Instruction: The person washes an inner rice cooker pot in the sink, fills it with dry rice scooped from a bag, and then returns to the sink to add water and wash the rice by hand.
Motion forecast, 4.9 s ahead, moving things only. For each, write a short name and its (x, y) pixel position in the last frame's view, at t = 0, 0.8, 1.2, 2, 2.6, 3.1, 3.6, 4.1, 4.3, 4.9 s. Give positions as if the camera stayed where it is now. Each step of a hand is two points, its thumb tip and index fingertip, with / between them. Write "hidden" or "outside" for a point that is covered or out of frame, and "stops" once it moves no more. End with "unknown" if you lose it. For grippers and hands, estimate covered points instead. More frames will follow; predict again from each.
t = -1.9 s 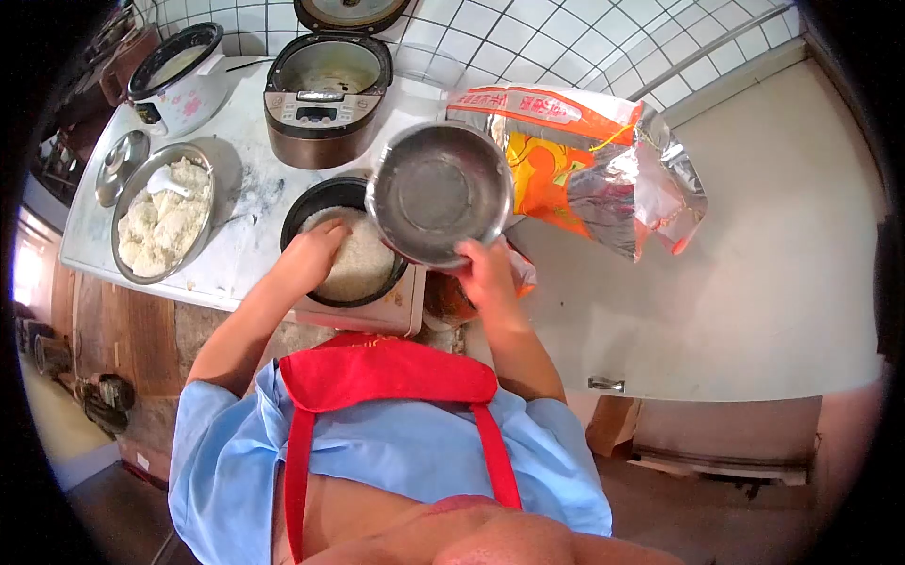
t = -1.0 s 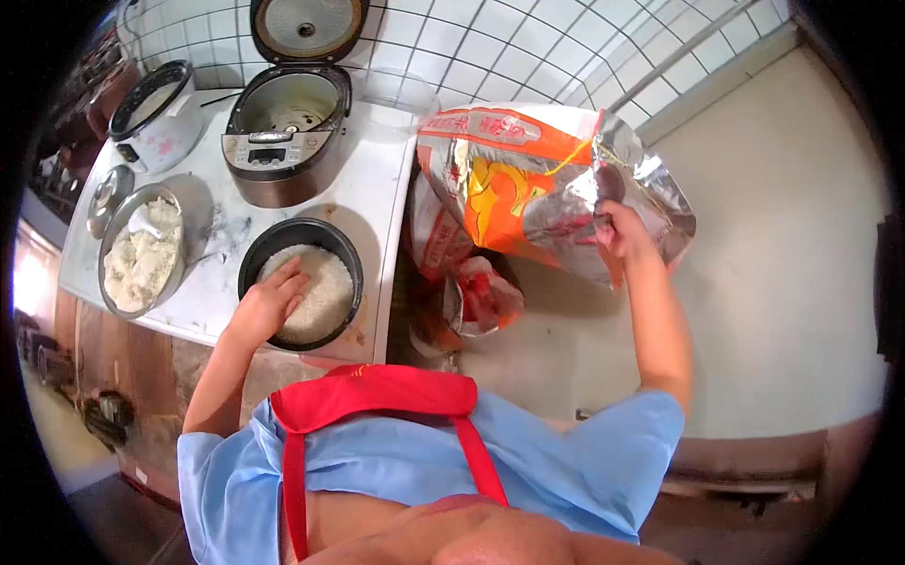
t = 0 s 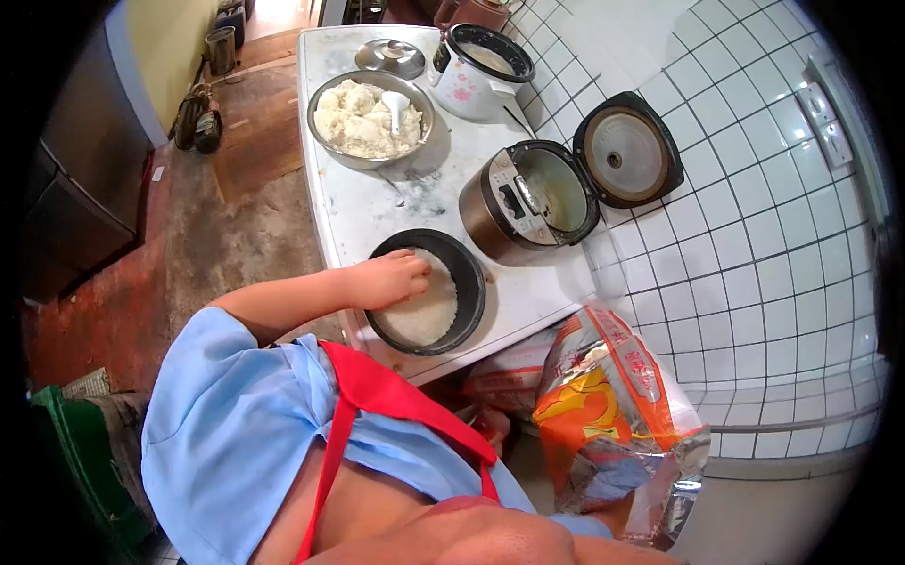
steel scooping bowl: hidden (618, 524) (587, 549) (475, 296) (549, 349) (595, 529) hidden hidden hidden hidden
left hand: (409, 297)/(421, 289) (404, 294)/(436, 301) (403, 288)/(434, 297) (390, 269)/(407, 266) (402, 287)/(423, 290) (398, 276)/(424, 275) (399, 295)/(426, 290) (408, 319)/(430, 316) (406, 326)/(432, 325) (377, 285)/(378, 286)
right hand: (635, 426)/(639, 425) (591, 553)/(592, 548) outside (484, 344)/(510, 325) (526, 400)/(544, 386) outside/(563, 562) (645, 481)/(637, 474) (651, 444)/(653, 438) (628, 451)/(633, 443) (615, 498)/(617, 491)

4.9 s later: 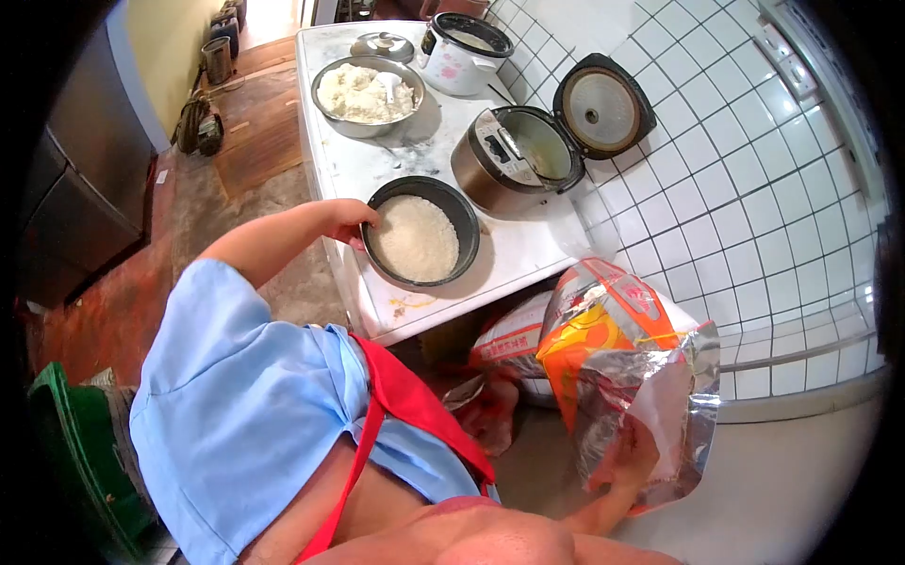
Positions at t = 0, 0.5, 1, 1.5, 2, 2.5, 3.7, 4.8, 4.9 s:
black inner rice cooker pot: (420, 232) (367, 236) (158, 248) (94, 301) (58, 309) hidden hidden hidden hidden
left hand: (377, 228)/(378, 231) (310, 253)/(322, 247) (135, 285)/(142, 276) (86, 320)/(89, 317) (51, 307)/(57, 312) unknown
right hand: (630, 427)/(632, 420) (663, 460)/(664, 449) (213, 142)/(219, 144) (104, 134)/(107, 137) (43, 188)/(45, 189) unknown

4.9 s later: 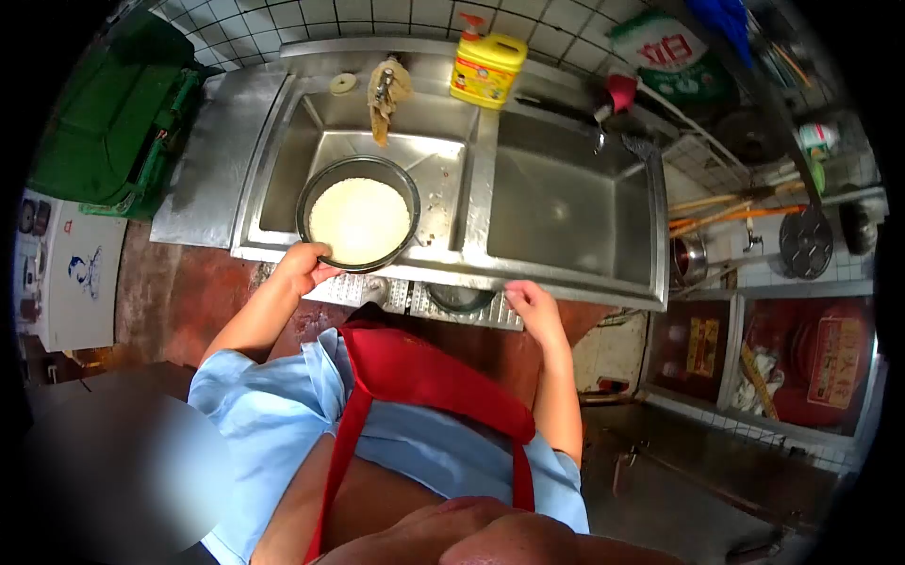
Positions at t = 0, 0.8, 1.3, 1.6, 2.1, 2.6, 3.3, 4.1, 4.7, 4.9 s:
black inner rice cooker pot: (358, 215) (357, 133) (363, 132) (365, 134) (362, 131) (363, 129) (364, 132) (356, 130) (361, 130) (364, 134)
left hand: (331, 248)/(335, 245) (334, 152)/(340, 152) (340, 151)/(346, 151) (342, 153)/(348, 153) (339, 148)/(345, 149) (340, 148)/(344, 148) (339, 151)/(343, 150) (337, 147)/(342, 144) (340, 149)/(346, 145) (340, 153)/(346, 150)
right hand: (509, 293)/(507, 288) (383, 87)/(394, 89) (397, 84)/(399, 75) (397, 82)/(396, 73) (403, 102)/(409, 85) (357, 160)/(349, 139) (353, 148)/(353, 129) (347, 131)/(359, 133) (350, 162)/(348, 148) (360, 143)/(357, 135)

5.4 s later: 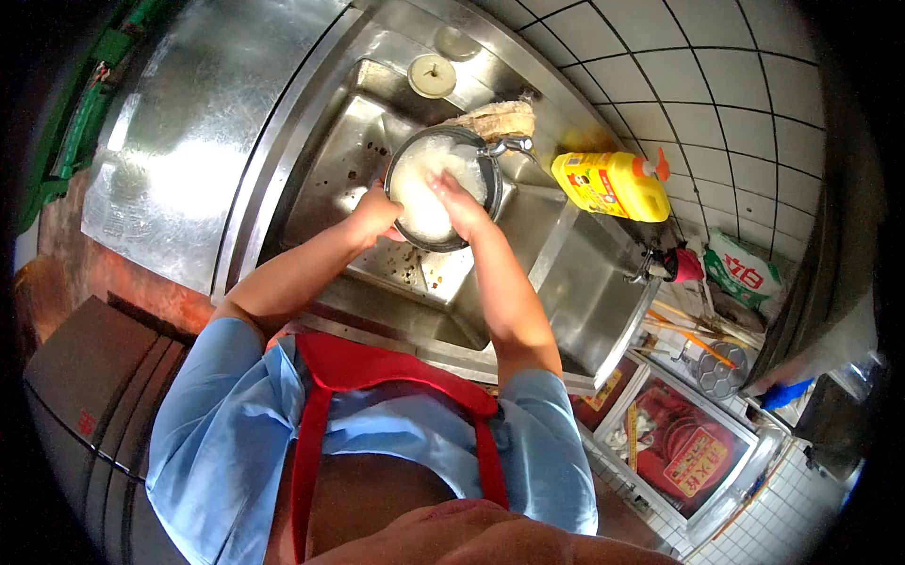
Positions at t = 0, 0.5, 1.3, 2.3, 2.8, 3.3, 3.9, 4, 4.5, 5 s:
black inner rice cooker pot: (443, 188) (445, 188) (438, 185) (372, 328) (366, 359) stops
left hand: (406, 204)/(406, 185) (405, 204)/(402, 185) (400, 202)/(399, 185) (341, 367)/(342, 346) (337, 389)/(338, 369) (340, 384)/(332, 357) stops
right hand: (426, 178)/(441, 172) (520, 153)/(538, 139) (514, 135)/(511, 154) (461, 299)/(454, 291) (343, 349)/(336, 326) (358, 317)/(377, 307) (351, 390)/(328, 360) (351, 380)/(327, 357) (369, 329)/(376, 312) (362, 379)/(342, 349)

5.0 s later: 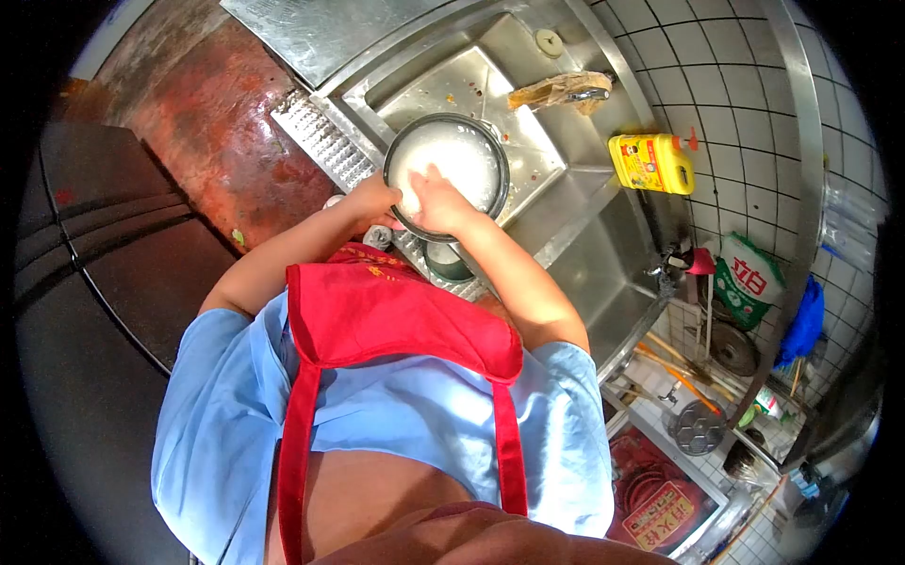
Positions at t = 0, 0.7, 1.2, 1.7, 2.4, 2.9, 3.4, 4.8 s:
right hand: (417, 213)/(414, 176) (437, 162)/(438, 161) (432, 218)/(424, 197) (415, 194)/(415, 189) (423, 201)/(418, 193) (451, 165)/(464, 149) (432, 174)/(437, 176) (417, 209)/(408, 188)

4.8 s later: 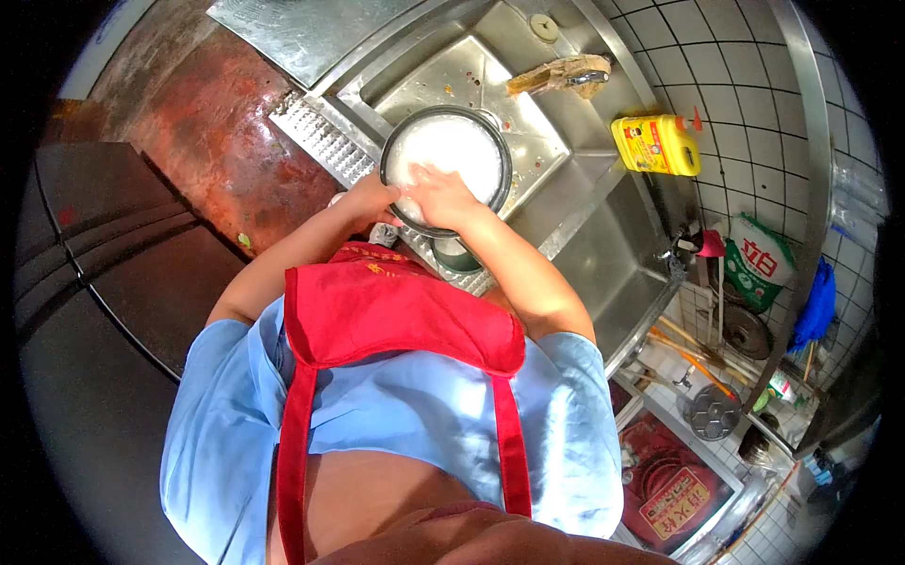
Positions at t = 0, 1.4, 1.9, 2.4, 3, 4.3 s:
left hand: (401, 191)/(408, 176) (406, 187)/(414, 176) (409, 186)/(411, 184) (410, 184)/(409, 186) (413, 187)/(409, 184) (412, 167)/(409, 181)
right hand: (419, 203)/(409, 182) (500, 158)/(496, 148) (531, 174)/(530, 167) (513, 187)/(510, 180) (506, 191)/(501, 185) (517, 216)/(512, 210)

